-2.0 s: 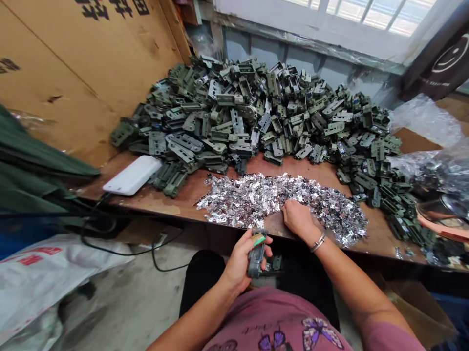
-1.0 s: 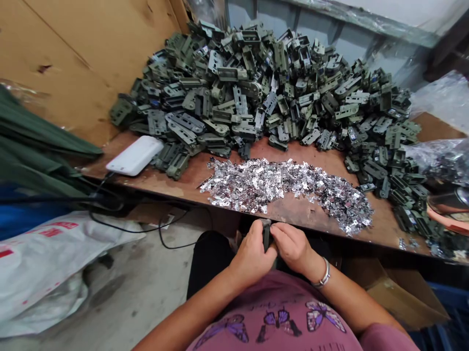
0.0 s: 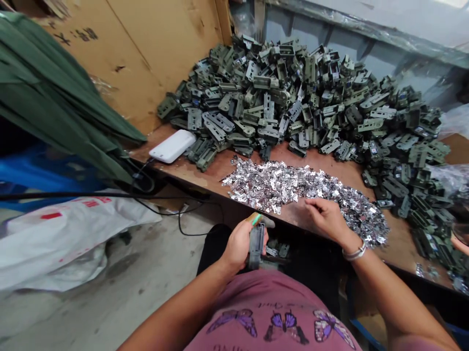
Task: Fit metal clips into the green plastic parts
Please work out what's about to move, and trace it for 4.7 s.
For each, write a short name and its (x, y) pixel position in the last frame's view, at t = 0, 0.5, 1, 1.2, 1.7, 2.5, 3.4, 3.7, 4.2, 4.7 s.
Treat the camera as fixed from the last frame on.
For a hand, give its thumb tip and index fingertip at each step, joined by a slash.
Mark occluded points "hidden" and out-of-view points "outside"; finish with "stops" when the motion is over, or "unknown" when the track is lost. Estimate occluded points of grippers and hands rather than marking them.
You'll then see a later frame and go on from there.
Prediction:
green plastic part: (297, 149) (297, 149) (284, 210) (288, 230) (282, 229) (291, 241) (296, 240) (284, 244) (276, 240) (280, 245)
left hand: (257, 216)/(265, 232) (284, 238)/(277, 227) (287, 231)/(284, 223) (294, 233)/(289, 231) (289, 232)/(282, 229) (298, 253)/(292, 236) (296, 251)/(294, 230) (294, 236)/(290, 236) (282, 228)/(281, 230) (287, 234)/(284, 231)
right hand: (307, 206)/(302, 205) (300, 157)/(305, 152) (296, 212)/(297, 213) (305, 219)/(301, 222) (315, 217)/(306, 215) (309, 239)/(304, 240) (302, 230)/(294, 223) (311, 208)/(307, 207) (312, 214)/(308, 214) (300, 201)/(296, 199)

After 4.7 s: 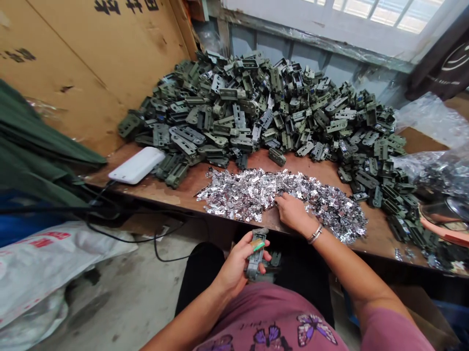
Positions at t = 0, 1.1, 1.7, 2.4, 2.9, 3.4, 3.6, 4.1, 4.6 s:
green plastic part: (256, 254) (261, 246) (261, 247) (260, 247) (262, 251) (248, 245) (246, 262) (235, 261) hidden
left hand: (265, 241)/(263, 239) (270, 252)/(267, 241) (270, 256)/(269, 243) (268, 255)/(264, 247) (273, 265)/(264, 251) (257, 245)/(250, 255) (246, 238)/(253, 248) (247, 237)/(244, 250) (253, 224)/(252, 226)
right hand: (280, 205)/(277, 204) (270, 242)/(264, 240) (271, 244)/(266, 243) (271, 246)/(264, 244) (270, 253)/(261, 248) (277, 254)/(272, 251) (277, 252)/(273, 250) (300, 226)/(297, 221) (286, 186)/(284, 179)

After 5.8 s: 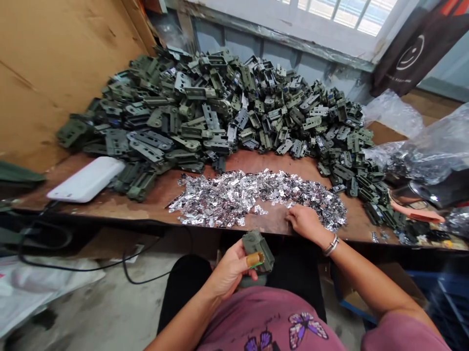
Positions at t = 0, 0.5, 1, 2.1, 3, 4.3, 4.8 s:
green plastic part: (258, 251) (252, 247) (257, 255) (244, 258) (246, 249) (228, 251) (234, 266)
left hand: (264, 256)/(260, 247) (263, 250)/(254, 244) (264, 267)/(260, 249) (251, 244)/(252, 240) (254, 257)/(251, 243) (228, 252)/(226, 264) (239, 271)/(230, 282)
right hand: (289, 216)/(290, 220) (281, 221)/(281, 225) (273, 250)/(270, 254) (261, 215)/(263, 219) (252, 247)/(246, 248) (260, 254)/(254, 253) (270, 258)/(266, 254)

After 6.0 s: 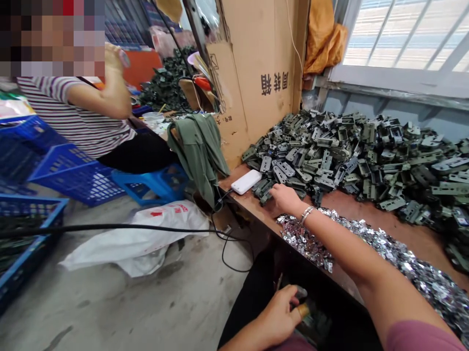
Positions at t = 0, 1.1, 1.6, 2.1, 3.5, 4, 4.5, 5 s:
green plastic part: (267, 196) (332, 295) (340, 295) (345, 312) (336, 310) (327, 302) (336, 298) (329, 300)
left hand: (307, 310)/(304, 305) (360, 309)/(349, 298) (373, 322)/(357, 298) (374, 340)/(364, 309) (359, 315)/(352, 297) (355, 289)/(345, 281) (355, 317)/(352, 301) (354, 320)/(344, 310)
right hand: (277, 197)/(274, 196) (398, 284)/(396, 283) (390, 298)/(385, 297) (384, 328)/(381, 330) (364, 298)/(351, 285) (369, 283)/(371, 288) (366, 305)/(360, 304) (370, 317)/(362, 301)

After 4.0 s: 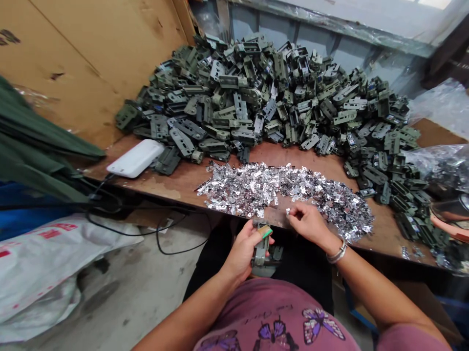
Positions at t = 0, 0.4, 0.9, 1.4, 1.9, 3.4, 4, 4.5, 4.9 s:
green plastic part: (261, 246) (269, 240) (262, 245) hidden hidden hidden hidden hidden hidden
green plastic part: hidden hidden hidden hidden hidden (277, 148) (277, 232) (274, 232) (276, 245)
green plastic part: hidden hidden hidden hidden (323, 143) (321, 154) stops
left hand: (271, 228)/(268, 224) (276, 248)/(273, 237) (274, 251)/(265, 249) unknown
right hand: (289, 216)/(290, 219) (281, 236)/(275, 238) (284, 243)/(277, 235) (304, 208)/(302, 207) (318, 157)/(317, 149) (270, 151)/(281, 150) (293, 218)/(300, 226) (295, 223)/(296, 228) (296, 243)/(296, 245)

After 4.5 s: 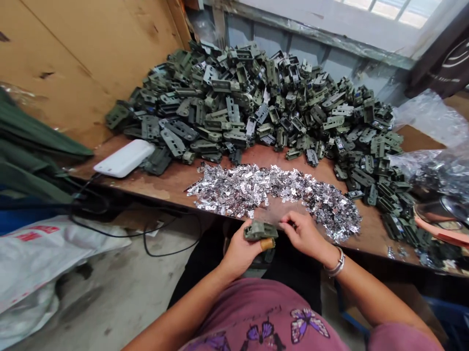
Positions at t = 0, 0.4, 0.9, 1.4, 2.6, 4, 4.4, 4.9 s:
green plastic part: (261, 232) (262, 245) (254, 245) (252, 254) (249, 246) hidden hidden hidden
green plastic part: (311, 157) (311, 157) (311, 157) (311, 157) (311, 157) (311, 157) (310, 156) (260, 227)
left hand: (274, 241)/(264, 233) (273, 257)/(268, 237) (266, 256)/(258, 242) (248, 256)/(259, 238) (257, 248)/(255, 233) unknown
right hand: (282, 224)/(283, 228) (281, 243)/(281, 245) (278, 242)/(272, 234) (264, 237)/(258, 231) (256, 236)/(258, 235) (305, 188)/(305, 186) (308, 162)/(316, 158) (276, 229)/(271, 218)

